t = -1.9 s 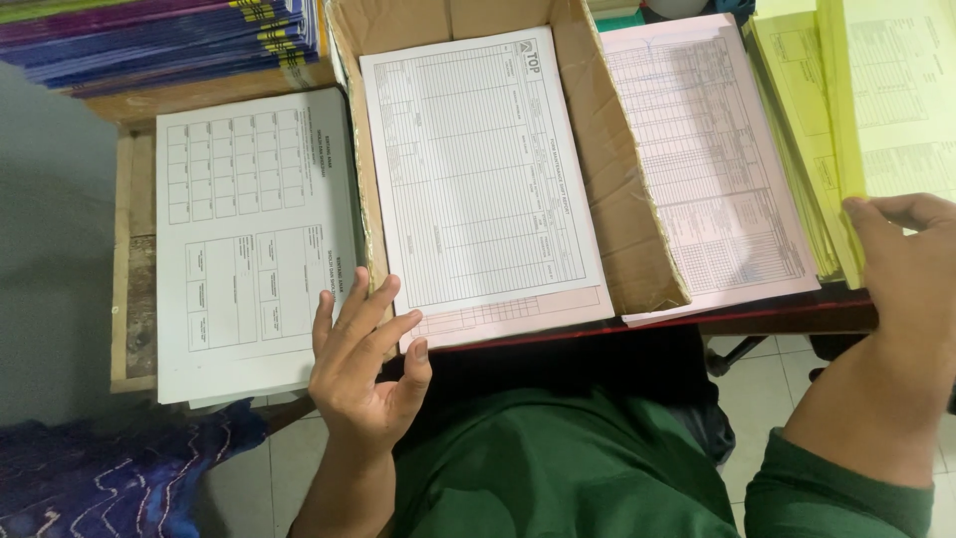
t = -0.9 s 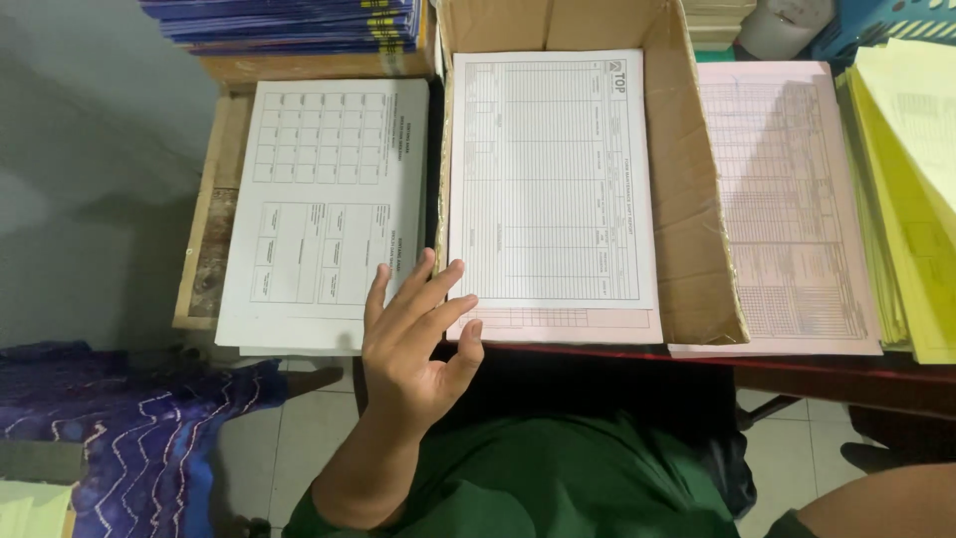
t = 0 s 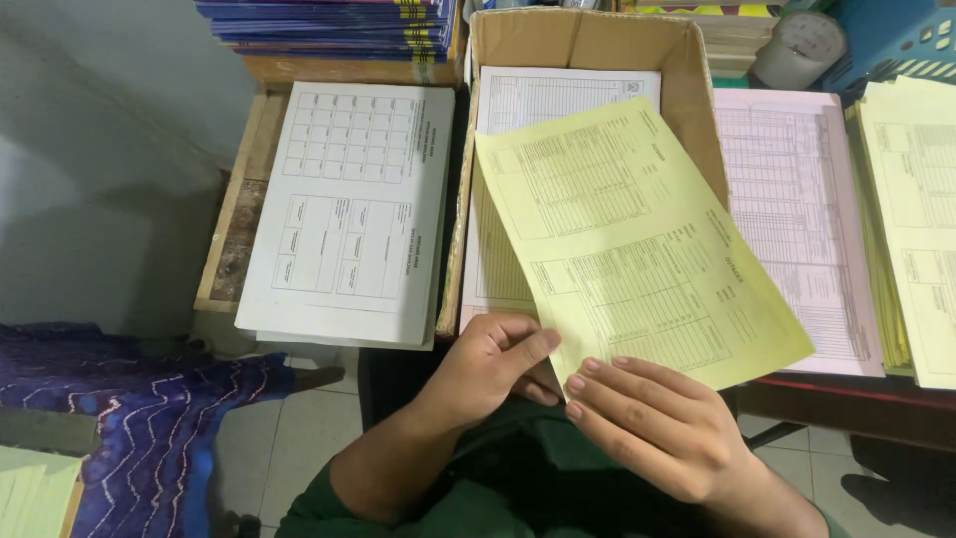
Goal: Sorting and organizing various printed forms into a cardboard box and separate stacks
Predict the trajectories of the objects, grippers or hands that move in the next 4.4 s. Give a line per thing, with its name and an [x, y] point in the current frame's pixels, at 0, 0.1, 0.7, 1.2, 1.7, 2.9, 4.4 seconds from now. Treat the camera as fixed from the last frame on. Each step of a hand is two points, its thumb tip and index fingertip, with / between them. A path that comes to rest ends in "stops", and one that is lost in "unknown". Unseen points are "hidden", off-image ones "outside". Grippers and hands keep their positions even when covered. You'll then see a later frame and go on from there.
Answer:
yellow form with two tables: [633, 247] [638, 249] [617, 246] [589, 244] [593, 248] [606, 247] [623, 227]
yellow form with dense grid: hidden hidden hidden hidden [584, 388] [553, 265] [547, 302]
left hand: [559, 336]/[562, 360] [558, 336]/[562, 354] [543, 329]/[538, 329] [534, 320]/[541, 301] [536, 325]/[543, 300] [550, 361]/[581, 327] [536, 359]/[557, 308]
right hand: [591, 422]/[575, 407] [601, 424]/[583, 410] [618, 393]/[612, 392] [597, 393]/[595, 390] [592, 429]/[594, 383] [565, 451]/[547, 367] [639, 452]/[643, 356]

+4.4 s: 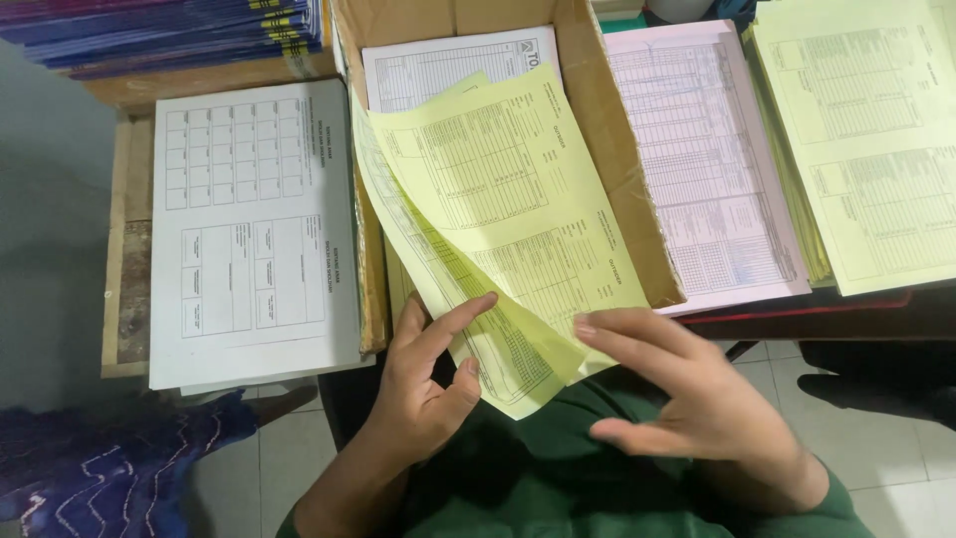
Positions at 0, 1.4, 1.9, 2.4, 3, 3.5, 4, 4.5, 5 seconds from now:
yellow form with two tables: [511, 221] hidden hidden [876, 153] [862, 149] stops
yellow form with dense grid: [475, 299] [500, 238] [499, 235] [494, 230] [491, 223] [482, 191] stops
left hand: [475, 360]/[489, 302] [456, 354]/[465, 310] [456, 348]/[462, 311] [449, 360]/[436, 317] [494, 384]/[507, 376] [459, 398]/[455, 386] [457, 369]/[362, 293] [462, 341]/[321, 298] [457, 368]/[359, 284]

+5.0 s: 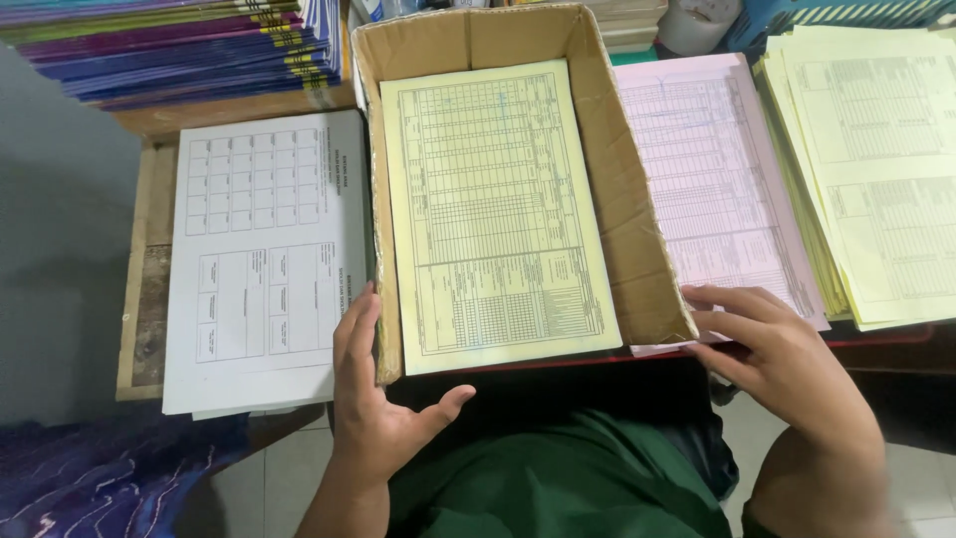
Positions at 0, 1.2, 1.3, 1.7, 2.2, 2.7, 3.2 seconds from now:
pink printed form: [711, 194] [708, 194] [709, 193] [716, 190] [707, 192] [707, 193] [719, 161]
left hand: [467, 387]/[372, 302] [447, 384]/[376, 304] [445, 381]/[372, 306] [581, 458]/[586, 444] [569, 425]/[572, 420] [566, 433]/[565, 423] [549, 415]/[548, 403]
right hand: [689, 352]/[690, 334] [750, 280]/[775, 266] [748, 277]/[777, 268] [724, 302]/[732, 303] [706, 329]/[708, 313] [717, 313]/[708, 299] [785, 263]/[789, 266]

